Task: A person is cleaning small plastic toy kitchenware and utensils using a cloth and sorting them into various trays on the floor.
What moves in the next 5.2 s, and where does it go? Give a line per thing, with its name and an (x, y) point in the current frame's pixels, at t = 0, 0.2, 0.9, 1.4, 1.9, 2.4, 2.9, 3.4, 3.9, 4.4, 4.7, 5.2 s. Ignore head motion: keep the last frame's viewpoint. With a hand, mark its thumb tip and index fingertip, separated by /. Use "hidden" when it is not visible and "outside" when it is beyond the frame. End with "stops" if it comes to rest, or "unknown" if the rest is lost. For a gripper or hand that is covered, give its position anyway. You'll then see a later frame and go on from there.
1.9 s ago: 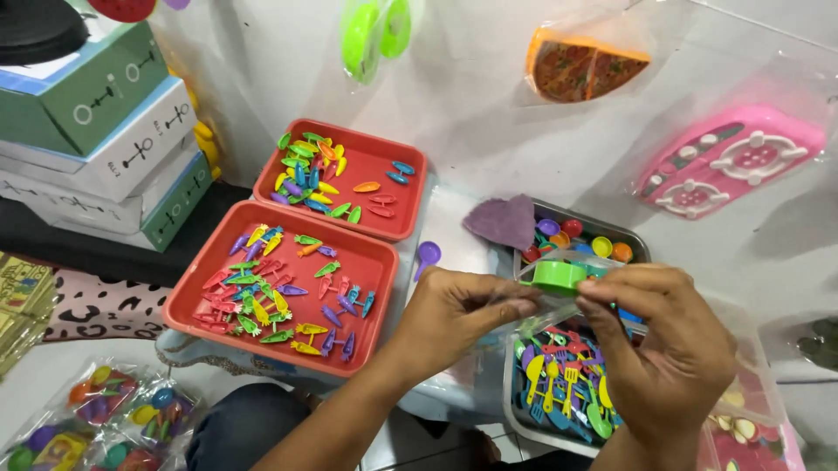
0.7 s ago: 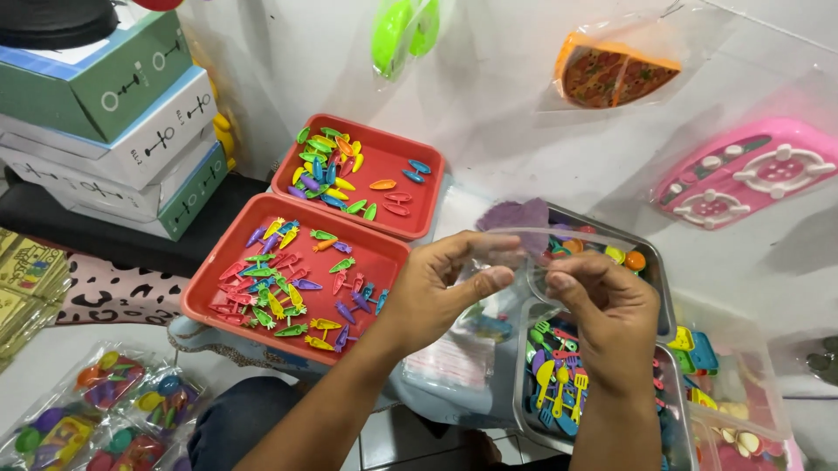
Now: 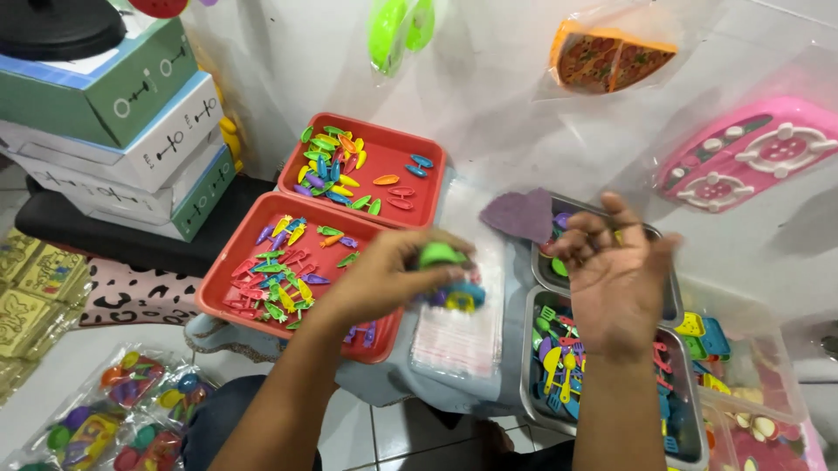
green toy pot: (443, 255) (382, 211) (408, 240) (474, 291) (476, 292) (477, 294) (460, 261) (466, 272) (456, 268) (453, 263) (453, 258) (478, 275)
purple toy frying pan: hidden hidden hidden (712, 256) (627, 272) (514, 309) (504, 280) (505, 287) (492, 283) (489, 280) (487, 274) (518, 282)
clear plastic bag with toy kitchen set: (456, 285) (423, 239) (430, 265) (519, 299) (535, 295) (512, 308) (484, 288) (486, 279) (476, 276) (471, 271) (471, 265) (499, 275)
left hand: (460, 281)/(467, 251) (412, 219)/(412, 188) (433, 263)/(437, 230) (489, 314)/(497, 290) (488, 318)/(497, 293) (494, 320)/(505, 296) (482, 280)/(486, 249) (465, 250)/(473, 236) (458, 243)/(461, 233) (456, 236)/(458, 226) (454, 230)/(451, 221) (444, 227)/(436, 201)
right hand: (649, 235)/(598, 202) (492, 266)/(490, 243) (504, 230)/(506, 223) (777, 299)/(818, 293) (664, 285)/(694, 278) (695, 258)/(715, 221) (519, 276)/(517, 245) (534, 259)/(524, 252) (534, 258)/(528, 247) (532, 261)/(536, 248) (528, 257)/(559, 209) (544, 255)/(549, 251)

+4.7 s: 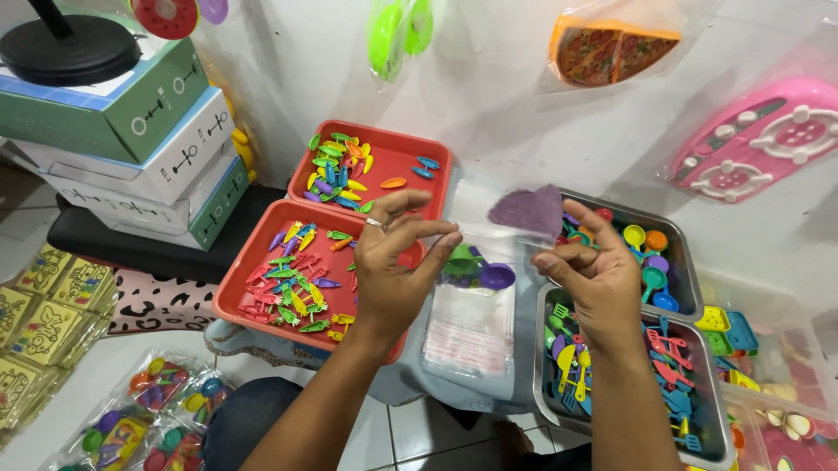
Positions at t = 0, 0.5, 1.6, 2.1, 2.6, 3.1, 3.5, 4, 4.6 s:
green toy pot: (460, 262) (486, 278) (475, 232) (490, 226) (453, 258) (466, 253) (428, 249) outside outside
purple toy frying pan: (496, 276) (529, 284) (520, 233) (533, 232) (500, 255) (511, 248) (484, 243) outside outside
clear plastic bag with toy kitchen set: (478, 268) (507, 277) (498, 244) (511, 244) (481, 271) (489, 267) (459, 267) outside outside
left hand: (458, 234)/(454, 225) (448, 231)/(441, 205) (495, 281)/(483, 235) (493, 298)/(483, 252) (483, 271)/(495, 234) (494, 310)/(481, 206) (457, 322)/(453, 268) outside outside
right hand: (537, 257)/(568, 207) (553, 255)/(558, 251) (522, 291)/(524, 258) (523, 292)/(532, 261) (501, 317)/(497, 272) (513, 311)/(506, 269) (571, 271)/(571, 205) (297, 448)/(271, 400) (313, 359)/(317, 343)

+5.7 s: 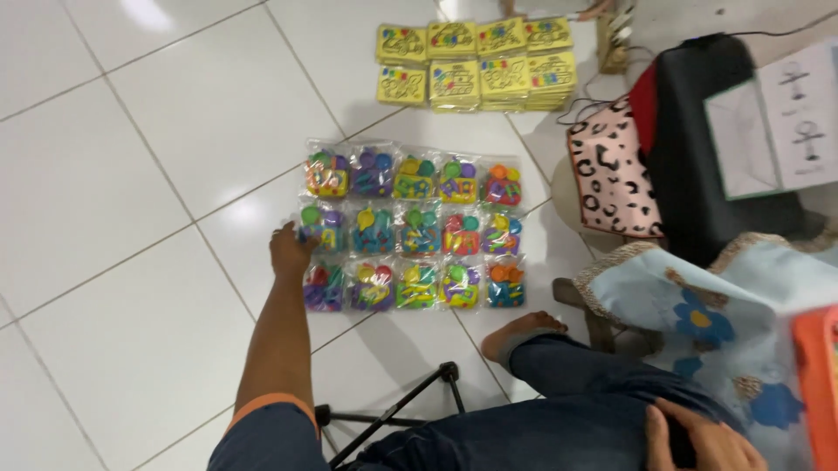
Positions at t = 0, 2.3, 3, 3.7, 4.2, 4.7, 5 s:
left hand: (318, 239)/(293, 224) (643, 404)/(644, 402) outside outside outside outside outside
right hand: (655, 422)/(665, 413) outside outside outside outside outside outside

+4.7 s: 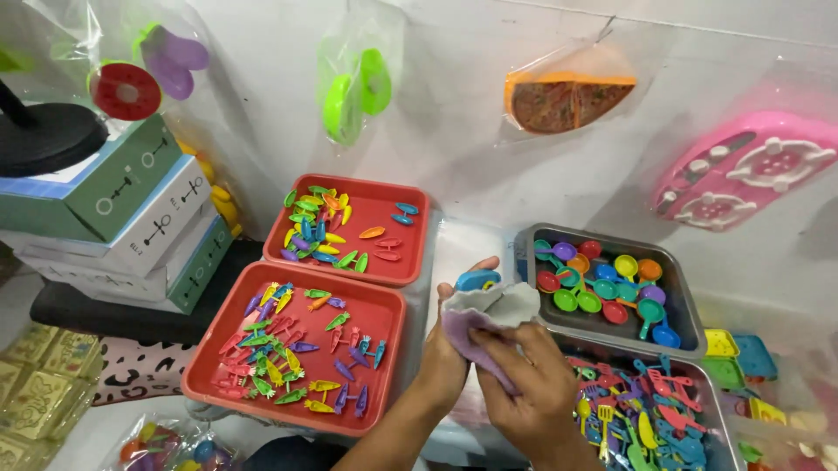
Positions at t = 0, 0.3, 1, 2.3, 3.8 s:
purple cloth: (484, 322) (472, 301) (482, 298) (523, 330) (479, 348)
blue toy stove with yellow burners: (477, 284) (473, 302) (463, 345) (442, 308) (436, 310)
left hand: (442, 288)/(496, 265) (437, 304)/(471, 303) (448, 293)/(472, 323) (404, 275)/(439, 253) (404, 267)/(455, 261)
right hand: (483, 355)/(477, 326) (469, 361)/(471, 313) (495, 354)/(490, 301) (535, 311)/(519, 307) (502, 373)/(481, 346)

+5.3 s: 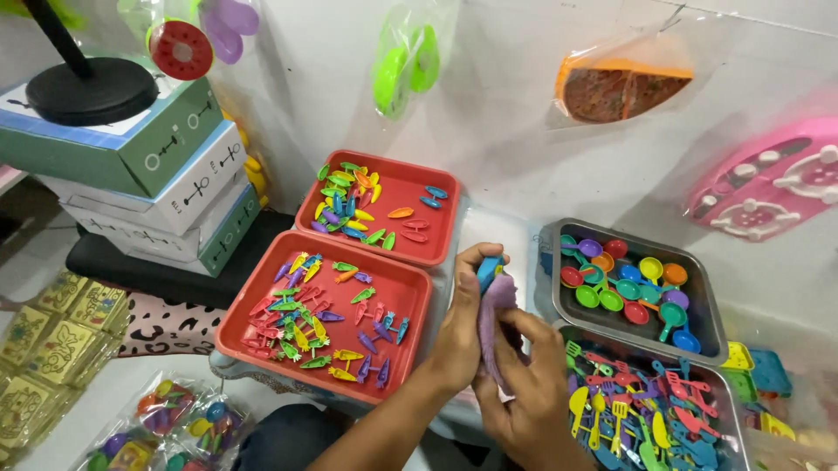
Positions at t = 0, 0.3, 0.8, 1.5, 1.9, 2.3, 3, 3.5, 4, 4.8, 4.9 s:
purple cloth: (496, 321) (503, 304) (513, 293) (519, 306) (545, 303) (513, 315) (515, 316) (543, 311) (536, 321) (513, 320) (508, 320)
blue toy stove with yellow burners: (486, 275) (490, 291) (495, 316) (501, 319) (504, 321) (483, 309) (487, 313) (506, 320) (508, 314) (505, 287) (496, 284)
left hand: (465, 276)/(500, 250) (469, 280)/(516, 260) (483, 273)/(521, 273) (505, 285)/(532, 308) (510, 279)/(532, 265) (493, 271)/(520, 256) (457, 258)/(519, 260) (487, 281)/(537, 272) (501, 286)/(536, 281) (488, 276)/(528, 273) (474, 269)/(517, 264)
right hand: (484, 366)/(485, 320) (495, 351)/(499, 304) (509, 334)/(513, 288) (516, 339)/(519, 300) (543, 326)/(541, 297) (513, 350)/(509, 317) (507, 345)/(510, 322) (531, 326)/(539, 304) (528, 333)/(534, 312) (497, 350)/(496, 324) (489, 353)/(487, 328)

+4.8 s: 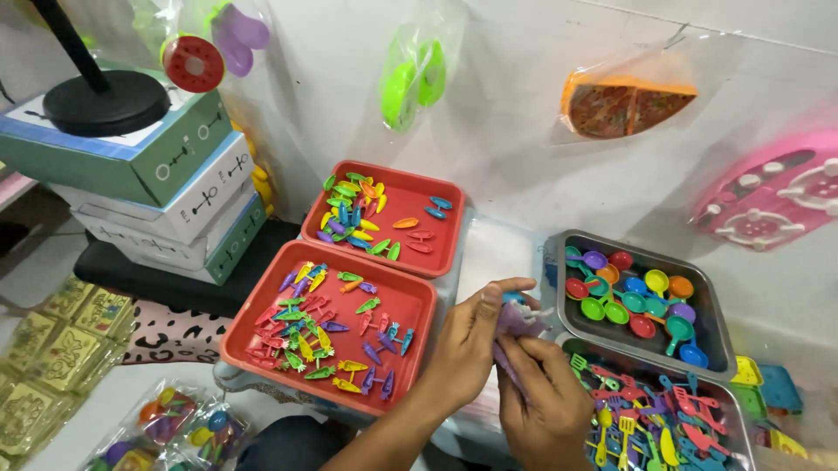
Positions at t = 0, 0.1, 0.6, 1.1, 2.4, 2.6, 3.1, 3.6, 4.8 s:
purple cloth: (517, 334) (513, 334) (490, 333) (512, 343) (486, 331) (481, 330) (547, 315) (542, 305) (628, 300)
blue toy stove with yellow burners: (511, 301) (501, 298) (454, 299) (479, 313) (471, 290) (456, 289) (482, 321) (500, 335) (516, 317)
left hand: (494, 290)/(533, 287) (480, 283)/(522, 278) (404, 262)/(463, 240) (438, 277)/(505, 263) (443, 280)/(488, 265) (411, 267)/(466, 250) (487, 281)/(508, 264) (515, 301)/(522, 281) (521, 329)/(505, 294)
right hand: (501, 364)/(500, 338) (493, 367)/(492, 341) (490, 377)/(482, 347) (515, 364)/(511, 340) (477, 374)/(473, 348) (479, 377)/(465, 350) (578, 326)/(565, 304) (532, 347)/(526, 312) (640, 304)/(632, 309)

